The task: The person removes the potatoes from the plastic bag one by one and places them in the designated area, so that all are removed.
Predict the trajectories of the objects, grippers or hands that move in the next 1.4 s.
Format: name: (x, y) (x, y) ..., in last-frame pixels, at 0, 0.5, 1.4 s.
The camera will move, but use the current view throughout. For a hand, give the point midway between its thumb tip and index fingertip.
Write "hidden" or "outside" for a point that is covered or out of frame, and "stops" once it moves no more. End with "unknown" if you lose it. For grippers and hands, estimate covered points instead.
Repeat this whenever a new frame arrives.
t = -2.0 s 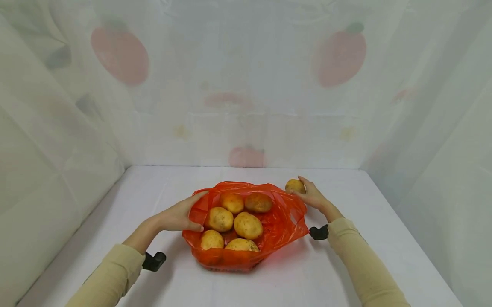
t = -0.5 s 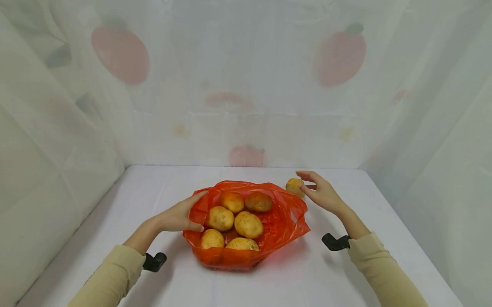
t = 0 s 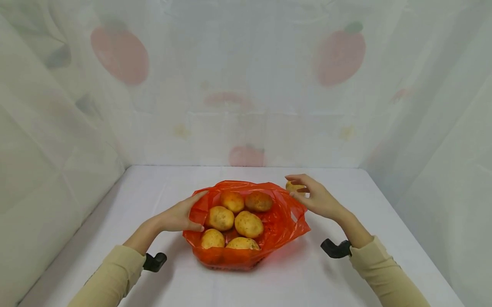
right hand: (284, 188) (271, 202) (252, 217)

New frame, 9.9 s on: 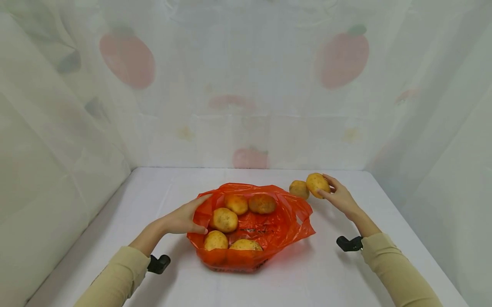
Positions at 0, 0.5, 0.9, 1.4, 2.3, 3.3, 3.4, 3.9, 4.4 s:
right hand: (316, 183) (318, 186) (319, 188) (319, 189) (316, 190) (320, 189) (321, 189) (326, 185) (321, 182)

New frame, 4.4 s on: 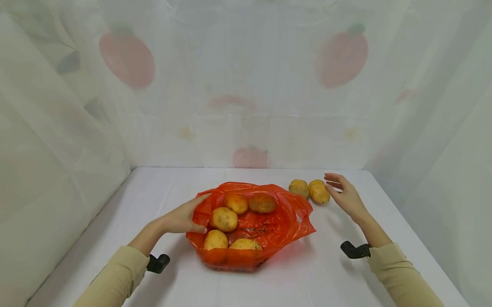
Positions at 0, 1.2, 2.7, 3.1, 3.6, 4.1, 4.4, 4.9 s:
right hand: (321, 181) (288, 192) (248, 227) (245, 234) (242, 242) (237, 248) stops

